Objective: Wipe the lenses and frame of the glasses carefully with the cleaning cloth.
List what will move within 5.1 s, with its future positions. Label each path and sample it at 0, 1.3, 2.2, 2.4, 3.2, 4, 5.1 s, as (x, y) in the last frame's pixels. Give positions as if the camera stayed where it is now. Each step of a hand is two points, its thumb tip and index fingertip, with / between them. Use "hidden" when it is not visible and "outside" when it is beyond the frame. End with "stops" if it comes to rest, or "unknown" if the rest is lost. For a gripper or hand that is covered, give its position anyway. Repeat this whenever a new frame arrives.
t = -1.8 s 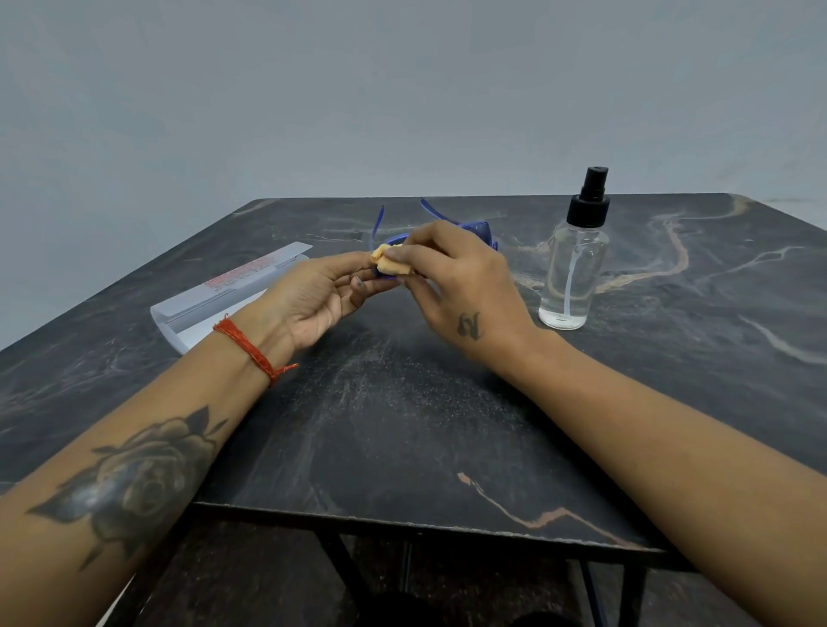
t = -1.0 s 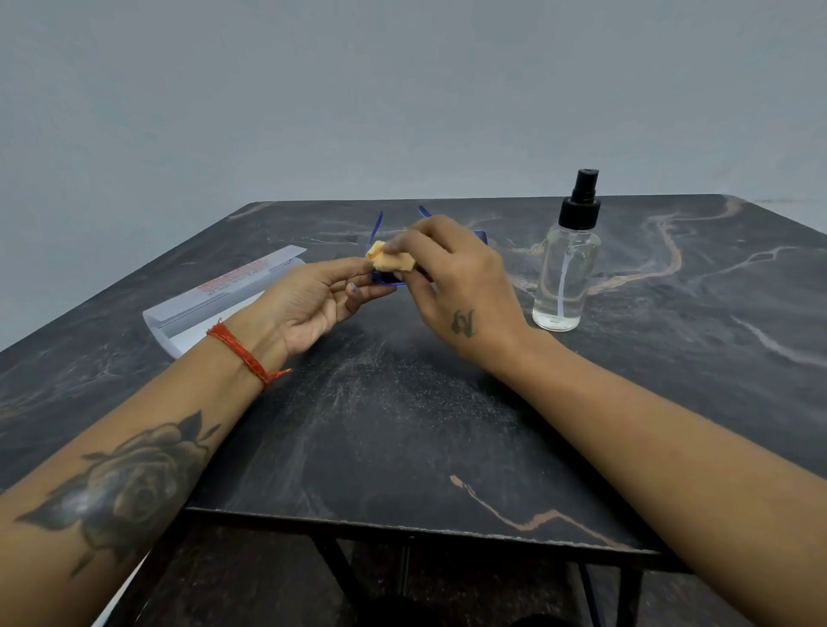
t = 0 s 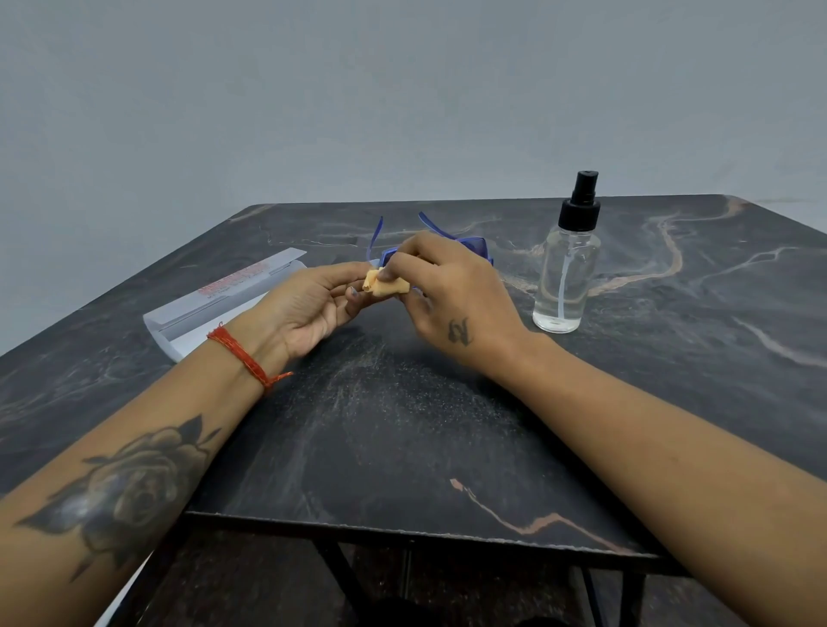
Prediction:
blue-framed sunglasses: (429, 249) (417, 256) stops
yellow cleaning cloth: (385, 283) (418, 273) (413, 281) (421, 261) (416, 280) (404, 290) (414, 286)
right hand: (404, 282)/(389, 272) (432, 283)/(424, 263) (435, 286)/(419, 275) (438, 270)/(427, 251) (435, 285)/(418, 272) (425, 279)/(405, 283) (435, 288)/(415, 278)

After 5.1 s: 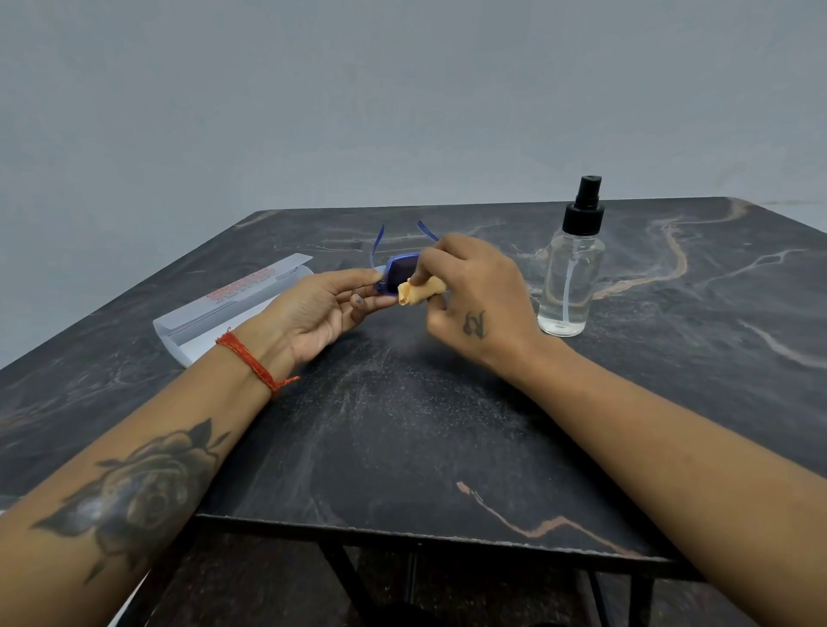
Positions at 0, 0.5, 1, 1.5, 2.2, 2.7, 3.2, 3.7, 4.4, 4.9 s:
yellow cleaning cloth: (419, 291) (395, 270) (428, 276) (396, 264) (425, 253) (384, 282) (417, 250) (394, 285) (387, 266) (450, 219)
left hand: (380, 279)/(390, 278) (379, 278)/(396, 276) (375, 274)/(386, 274) (377, 274)/(391, 272) (373, 273)/(380, 274) (379, 275)/(389, 274) (371, 274)/(374, 274) (377, 274)/(385, 273) (377, 275)/(390, 271) (363, 264)/(368, 249)
right hand: (439, 292)/(420, 283) (408, 277)/(402, 257) (437, 283)/(432, 272) (404, 270)/(398, 250) (430, 259)/(424, 244) (397, 287)/(382, 269) (424, 255)/(416, 236) (415, 290)/(394, 276) (410, 267)/(387, 249) (452, 227)/(448, 202)

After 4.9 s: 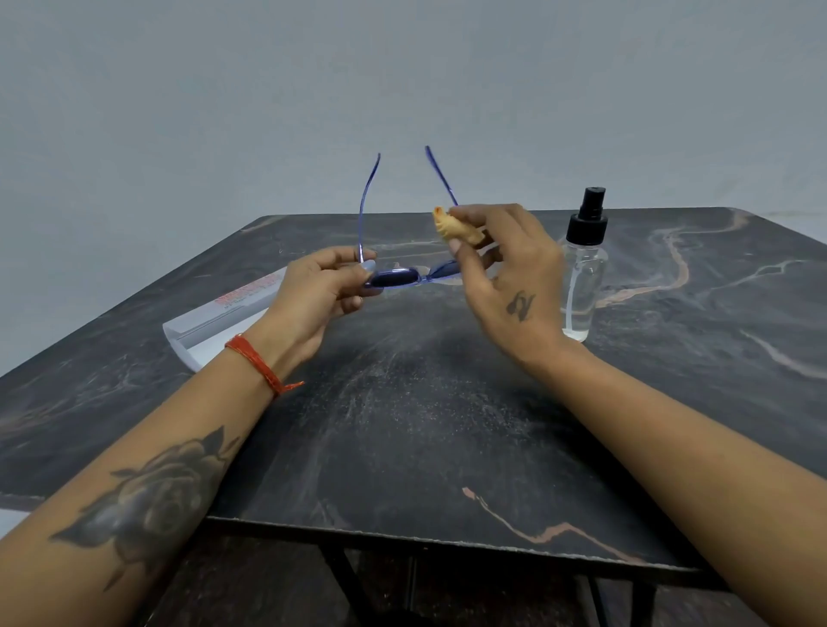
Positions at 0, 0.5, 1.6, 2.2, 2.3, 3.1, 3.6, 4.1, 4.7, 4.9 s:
blue-framed sunglasses: (420, 269) (432, 263) (425, 262) (427, 262) (425, 259) (407, 255) (401, 256) stops
yellow cleaning cloth: (456, 228) (454, 261) (465, 261) (453, 267) (452, 264) (426, 257) (423, 257) (430, 251) (432, 254) (423, 257)
left hand: (369, 270)/(375, 256) (386, 255)/(387, 240) (385, 269)/(380, 251) (384, 266)/(378, 246) (384, 262)/(376, 243) (414, 278)/(407, 255) (402, 265)/(399, 245) (403, 267)/(403, 247) (394, 269)/(395, 247) (396, 268)/(397, 247)
right hand: (458, 235)/(455, 211) (462, 261)/(450, 249) (472, 258)/(466, 249) (454, 282)/(454, 259) (457, 280)/(456, 261) (441, 273)/(439, 264) (433, 265)/(432, 262) (437, 260)/(424, 239) (450, 275)/(439, 259) (434, 267)/(421, 245)

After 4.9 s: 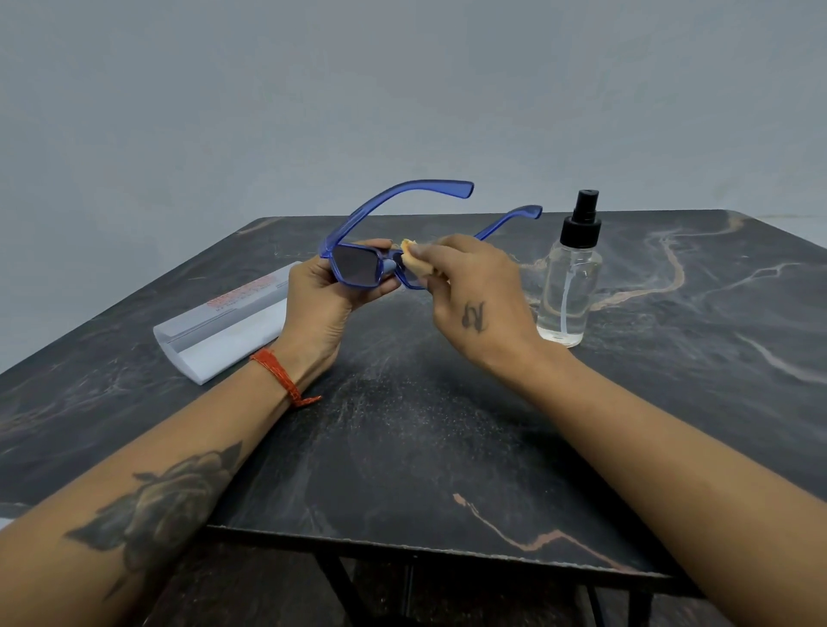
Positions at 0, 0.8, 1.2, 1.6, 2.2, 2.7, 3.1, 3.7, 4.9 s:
yellow cleaning cloth: (416, 260) (410, 269) (406, 265) (416, 279) (418, 266) (407, 275) (405, 266) (407, 264) (422, 277)
right hand: (428, 269)/(414, 247) (430, 280)/(408, 259) (434, 283)/(409, 256) (439, 289)/(411, 274) (456, 290)/(439, 275) (422, 293)/(408, 274) (429, 280)/(405, 256) (435, 276)/(409, 251) (442, 279)/(430, 266)

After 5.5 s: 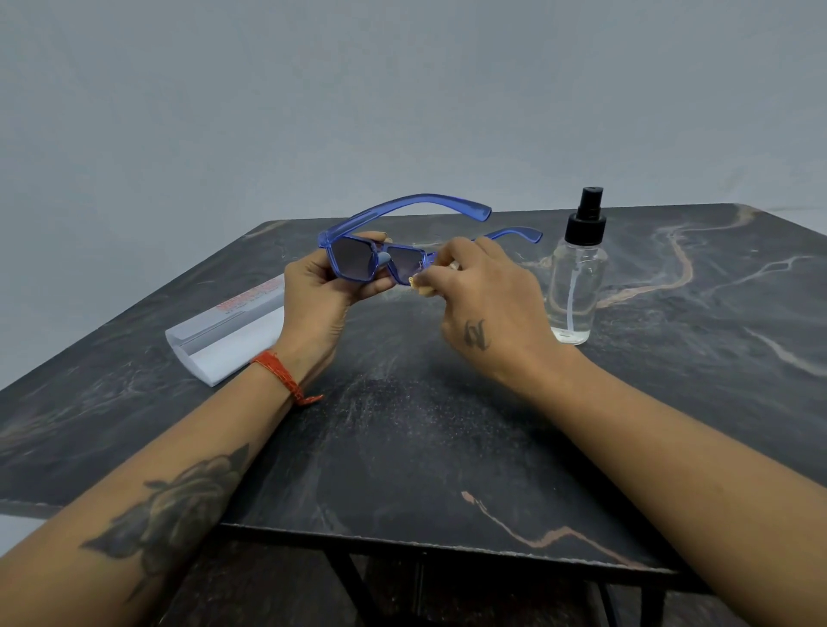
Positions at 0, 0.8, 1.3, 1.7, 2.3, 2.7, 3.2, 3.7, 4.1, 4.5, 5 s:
yellow cleaning cloth: (425, 282) (412, 267) (414, 264) (425, 268) (421, 274) (412, 265) (412, 262) (412, 271) (422, 268) (418, 277) (419, 281)
right hand: (452, 301)/(430, 287) (424, 281)/(405, 255) (431, 285)/(411, 254) (445, 278)/(427, 258) (442, 288)/(423, 266) (429, 278)/(409, 257) (426, 270)/(406, 248) (437, 283)/(408, 262) (451, 289)/(439, 275) (423, 283)/(409, 265) (433, 286)/(412, 264)

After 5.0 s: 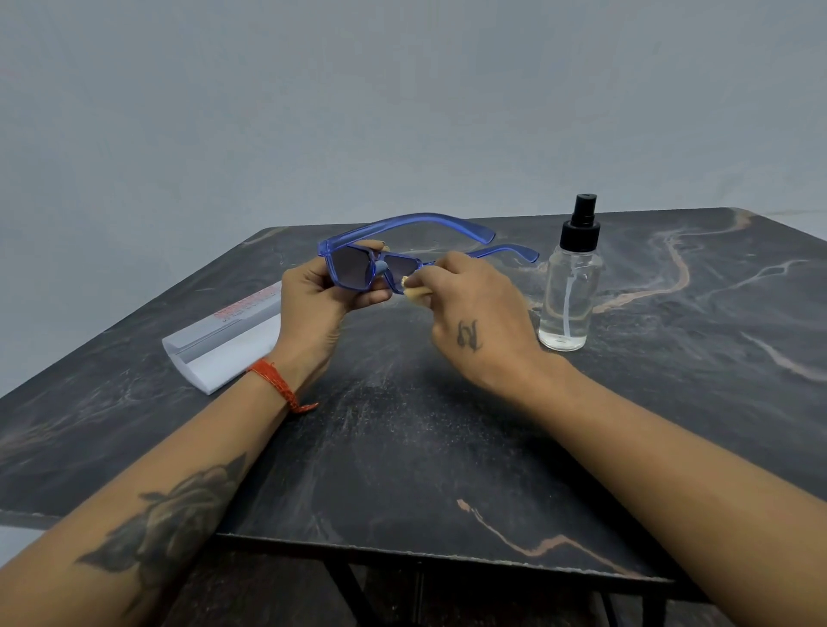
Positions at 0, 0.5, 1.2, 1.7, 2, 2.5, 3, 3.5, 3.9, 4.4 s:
blue-framed sunglasses: (385, 260) (384, 261) (393, 266) (393, 264) (394, 266) (393, 267) (395, 272) (397, 272) (397, 274) (392, 269)
yellow cleaning cloth: (416, 288) (424, 276) (411, 276) (412, 276) (411, 270) (428, 292) (428, 290) (429, 281) (429, 282) (414, 275)
right hand: (430, 292)/(409, 271) (443, 289)/(426, 266) (440, 288)/(400, 266) (430, 286)/(412, 272) (427, 281)/(418, 274) (427, 283)/(422, 288) (440, 286)/(428, 286) (438, 280)/(438, 293) (445, 287)/(443, 297) (416, 278)/(402, 274)

